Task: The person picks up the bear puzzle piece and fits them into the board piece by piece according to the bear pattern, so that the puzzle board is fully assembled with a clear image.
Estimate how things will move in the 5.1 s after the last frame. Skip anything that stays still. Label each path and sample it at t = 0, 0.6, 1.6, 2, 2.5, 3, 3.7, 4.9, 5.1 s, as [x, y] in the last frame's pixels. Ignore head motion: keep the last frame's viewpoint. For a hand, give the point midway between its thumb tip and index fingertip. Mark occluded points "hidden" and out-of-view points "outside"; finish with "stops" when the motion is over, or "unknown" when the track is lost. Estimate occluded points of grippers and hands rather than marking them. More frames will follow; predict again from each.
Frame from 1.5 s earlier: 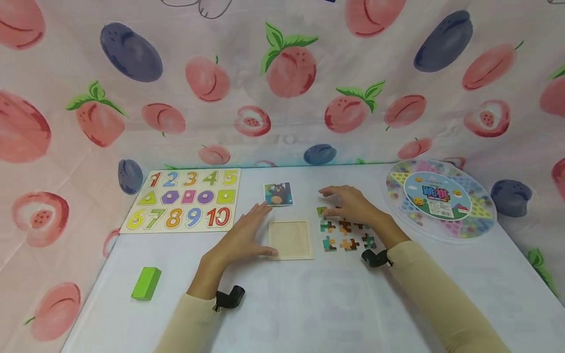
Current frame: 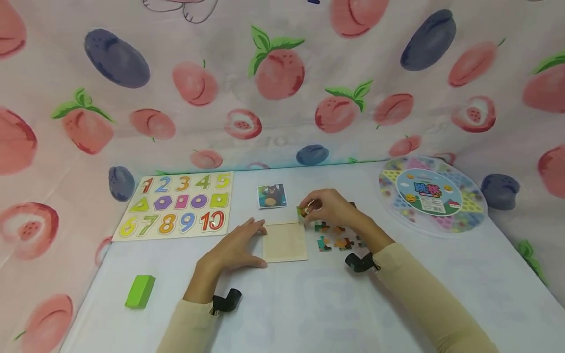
green corner puzzle piece: [301, 212] [285, 225] [269, 229] stops
right hand: [304, 214] [287, 226] [273, 230] [274, 232] [274, 230] [285, 219] [334, 204] [337, 210] [334, 209]

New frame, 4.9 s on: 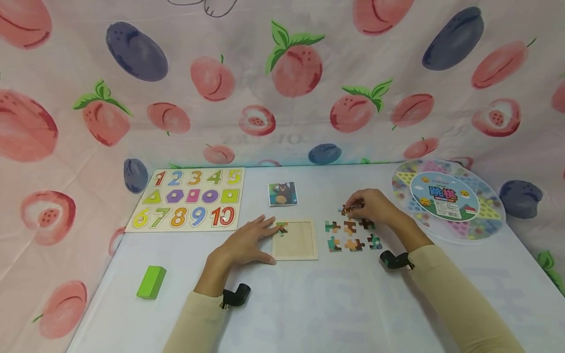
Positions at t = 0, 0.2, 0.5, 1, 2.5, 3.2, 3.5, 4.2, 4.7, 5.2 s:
bear face puzzle piece: [345, 210] [344, 207] [336, 206] [311, 214] [294, 226] stops
right hand: [348, 211] [346, 209] [336, 208] [310, 216] [295, 229] [294, 228] [294, 228] [298, 225] [329, 200] [357, 203]

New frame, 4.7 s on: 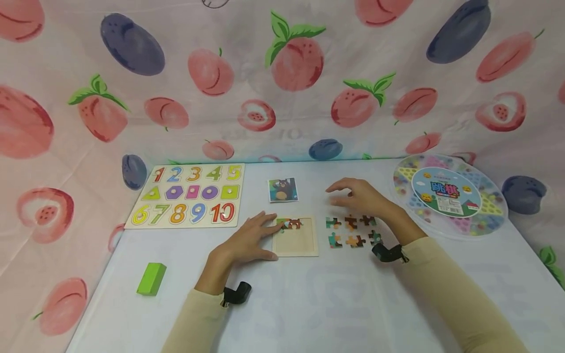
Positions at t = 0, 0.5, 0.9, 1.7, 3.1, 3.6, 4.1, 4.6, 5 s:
dark purple corner puzzle piece: [363, 204] [363, 204] [364, 202] [365, 204] [331, 205] [313, 215] [307, 222] stops
right hand: [330, 197] [358, 199] [361, 203] [362, 205] [328, 206] [312, 218] [306, 225] stops

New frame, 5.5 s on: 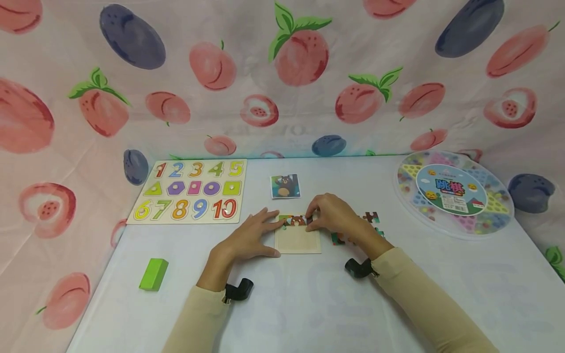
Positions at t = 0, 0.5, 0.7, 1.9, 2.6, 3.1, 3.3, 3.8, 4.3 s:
teal edge puzzle piece: [335, 220] [335, 220] [335, 220] [335, 220] [334, 220] [333, 222] [333, 222] [329, 217] [310, 219]
right hand: [307, 224] [307, 224] [307, 224] [336, 216] [337, 221] [338, 223] [337, 223] [334, 220] [316, 219]

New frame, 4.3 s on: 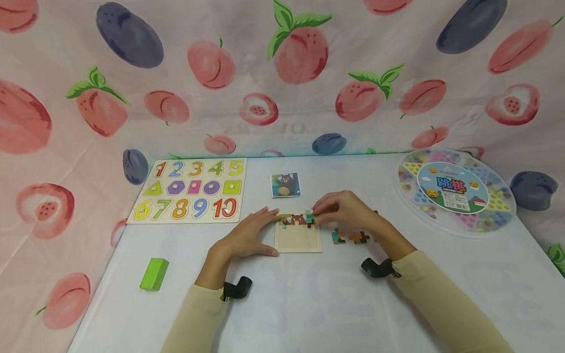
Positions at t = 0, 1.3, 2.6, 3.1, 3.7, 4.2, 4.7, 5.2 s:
teal edge puzzle piece: [311, 218] [284, 230] stops
right hand: [316, 218] [289, 232] [289, 231] [288, 231] [316, 204] [347, 207] [353, 219] [352, 221]

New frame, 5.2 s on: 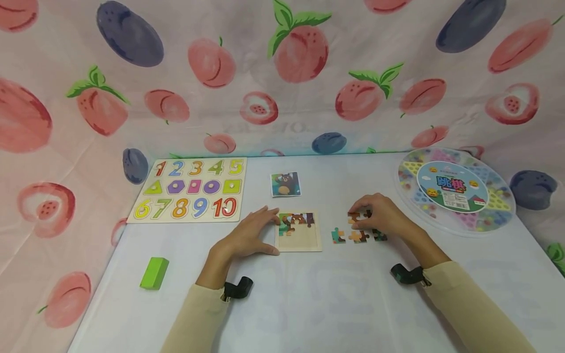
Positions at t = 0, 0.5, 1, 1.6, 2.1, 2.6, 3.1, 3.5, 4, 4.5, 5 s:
brown bear belly puzzle piece: [353, 219] [352, 217] [335, 215] [306, 224] [295, 227] stops
right hand: [352, 220] [351, 218] [335, 215] [309, 223] [297, 228] stops

